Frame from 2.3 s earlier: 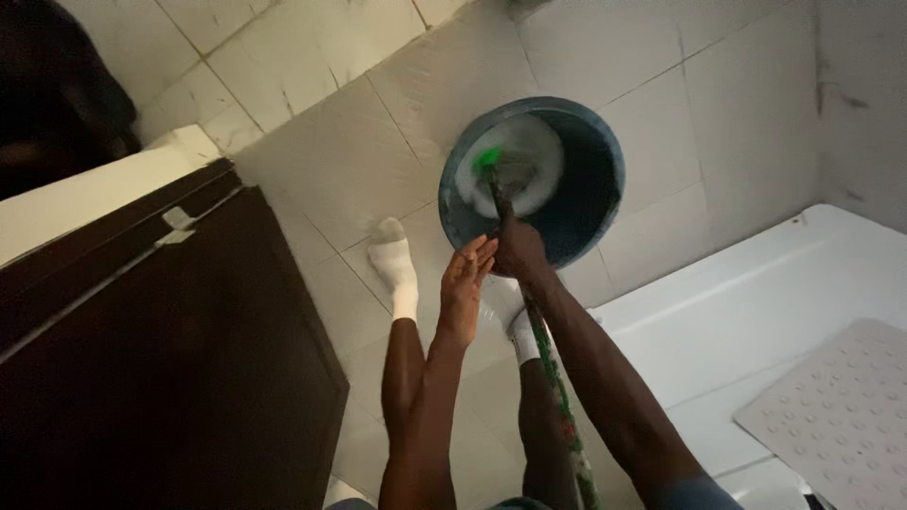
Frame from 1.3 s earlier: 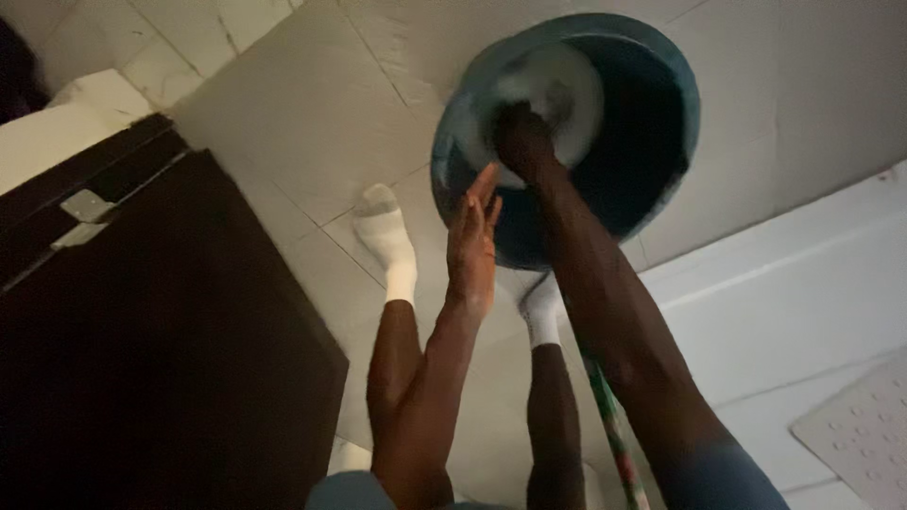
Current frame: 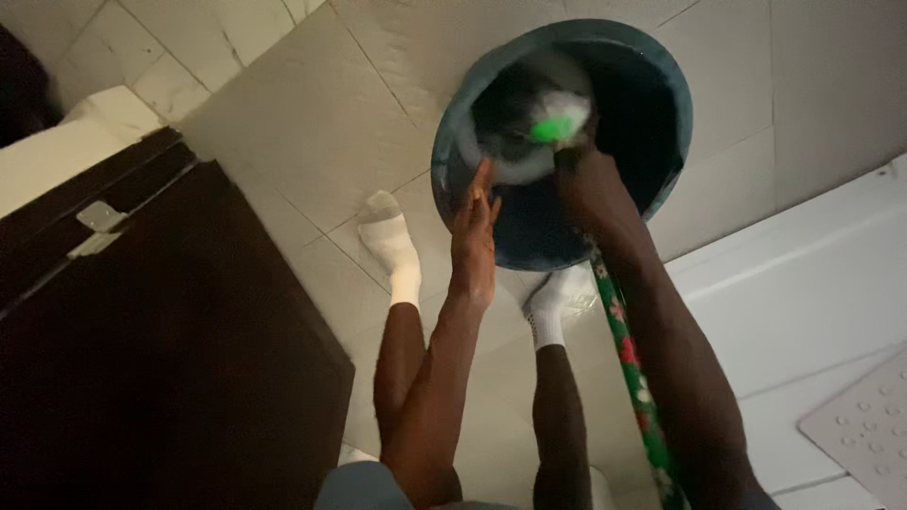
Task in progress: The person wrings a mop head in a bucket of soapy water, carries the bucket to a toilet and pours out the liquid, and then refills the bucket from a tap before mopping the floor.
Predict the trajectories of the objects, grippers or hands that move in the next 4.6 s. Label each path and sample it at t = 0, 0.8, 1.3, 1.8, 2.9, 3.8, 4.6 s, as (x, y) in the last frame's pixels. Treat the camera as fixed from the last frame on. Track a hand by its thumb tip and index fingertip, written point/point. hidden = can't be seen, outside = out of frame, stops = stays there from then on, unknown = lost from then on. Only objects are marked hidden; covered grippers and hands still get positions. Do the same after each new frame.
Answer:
string mop with green floral handle: (601, 276) (575, 297) (556, 292) (550, 301) (557, 319) (572, 340) (563, 321)
left hand: (475, 196)/(484, 160) (501, 188)/(525, 176) (558, 205)/(598, 197) (559, 220)/(566, 199) (568, 244)/(566, 251) (559, 252)/(591, 252) (583, 241)/(571, 233)
right hand: (559, 148)/(564, 144) (547, 200)/(539, 224) (554, 271)/(537, 308) (595, 190)/(561, 190) (528, 172)/(554, 124) (657, 149)/(596, 112) (555, 134)/(556, 146)

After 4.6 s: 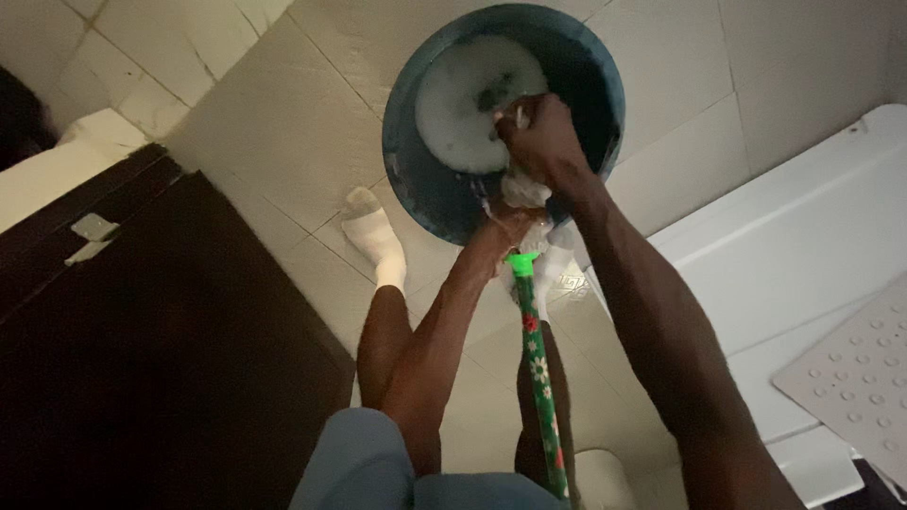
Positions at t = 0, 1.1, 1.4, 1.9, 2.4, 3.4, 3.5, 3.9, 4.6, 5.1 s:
string mop with green floral handle: (526, 295) (513, 298) (516, 297) (521, 313) (528, 299) (520, 296) (520, 295) (523, 301) (554, 314) (713, 312)
left hand: (541, 218)/(533, 212) (534, 213)/(515, 204) (538, 202)/(537, 216) (519, 243)/(531, 246) (548, 222)/(536, 219) (539, 217)/(530, 194) (533, 223)/(520, 193) (535, 220)/(516, 161) (528, 198)/(530, 158) (548, 212)/(525, 160)
right hand: (498, 118)/(502, 129) (477, 137)/(495, 142) (526, 121)/(498, 123) (511, 180)/(496, 136) (488, 144)/(502, 121) (500, 150)/(509, 144) (507, 116)/(534, 108) (546, 194)/(558, 180) (562, 330)/(580, 291) (721, 323)/(760, 272)

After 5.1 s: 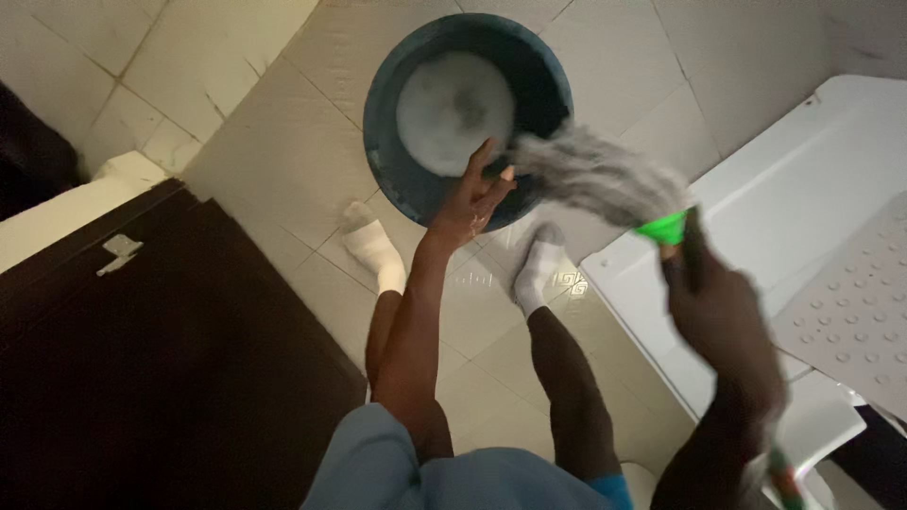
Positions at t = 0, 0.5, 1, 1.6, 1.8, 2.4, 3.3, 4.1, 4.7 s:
string mop with green floral handle: (670, 255) (661, 177) (679, 159) (713, 135) (726, 127) (746, 49) outside stops
dark blue plastic bucket: (469, 122) (469, 122) (469, 122) (469, 122) (469, 122) (469, 122) (471, 138) (756, 463) outside
left hand: (507, 179)/(489, 144) (520, 176)/(513, 142) (503, 181)/(498, 173) (529, 167)/(522, 157) (541, 177)/(530, 172) (545, 214)/(534, 194) (401, 115)/(368, 73) (716, 430)/(763, 325) outside
right hand: (662, 247)/(693, 203) (683, 220)/(681, 237) (715, 228)/(709, 198) (748, 180)/(755, 168) (767, 164)/(765, 151) (818, 36)/(815, 28) (530, 164)/(552, 164) (772, 494)/(851, 471) outside

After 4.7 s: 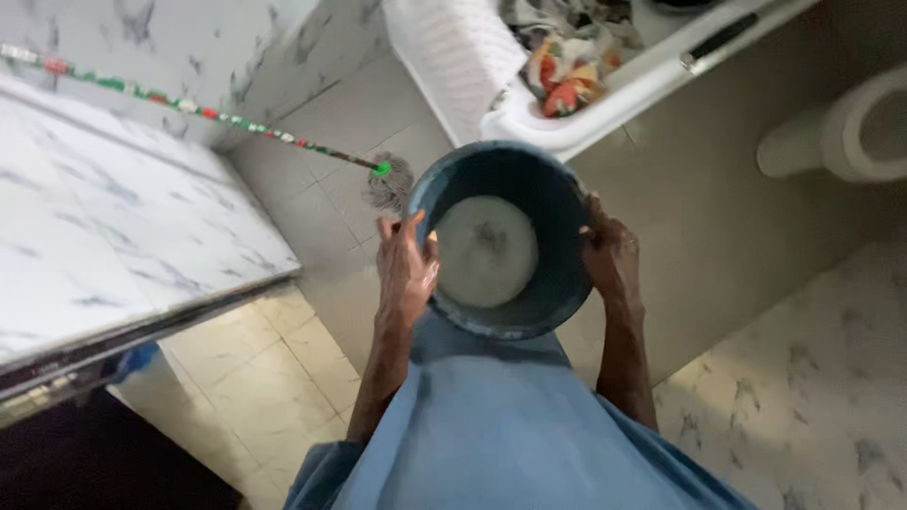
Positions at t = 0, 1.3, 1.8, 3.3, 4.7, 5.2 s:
dark blue plastic bucket: (500, 239) outside outside outside outside outside
left hand: (431, 241)/(418, 216) (861, 107)/(876, 76) outside outside (862, 119)/(856, 117) (860, 108)/(853, 106)
right hand: (586, 229)/(592, 189) outside outside outside outside outside

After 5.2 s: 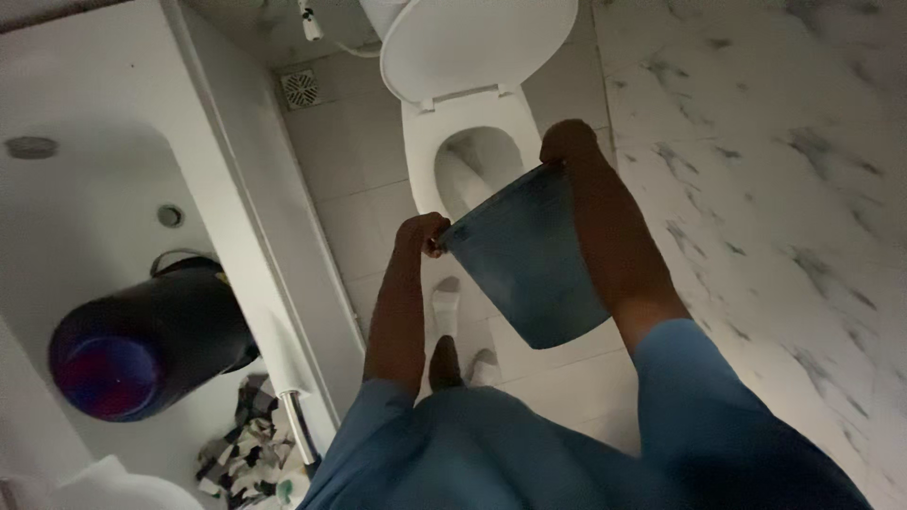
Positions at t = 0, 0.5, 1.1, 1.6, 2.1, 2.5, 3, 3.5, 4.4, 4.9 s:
dark blue plastic bucket: (527, 255) (519, 262) (565, 300) (608, 363) (630, 399) (628, 397) (626, 389) (615, 383) stops
left hand: (442, 235)/(436, 235) (448, 240)/(440, 240) (533, 304)/(518, 278) (608, 371)/(602, 336) (640, 404)/(637, 377) (636, 393)/(644, 373) (640, 389)/(648, 375) (639, 382)/(634, 363) (655, 416)/(645, 398) (682, 427)/(668, 405)
right hand: (549, 143)/(553, 143) (584, 196)/(584, 193) (657, 321)/(656, 297) (690, 414)/(719, 396) (695, 466)/(704, 462) (682, 461)/(685, 463) (664, 444)/(667, 443) (642, 436)/(648, 440) unknown

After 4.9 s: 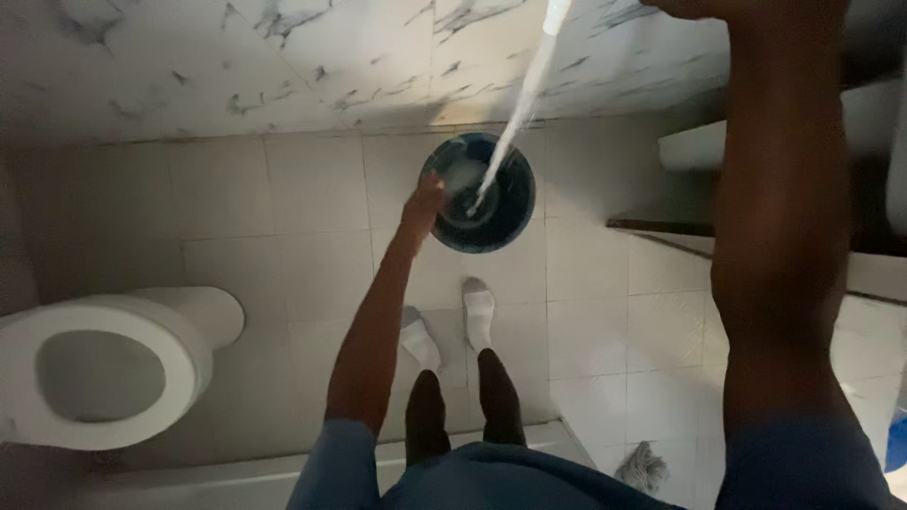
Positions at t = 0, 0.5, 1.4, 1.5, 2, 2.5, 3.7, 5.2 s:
left hand: (448, 186)/(442, 179) (456, 186)/(456, 182) (474, 182)/(480, 177) (475, 180)/(482, 179) (474, 204)/(474, 204) (471, 209)/(475, 209) (492, 200)/(485, 185) (615, 273)/(606, 232)

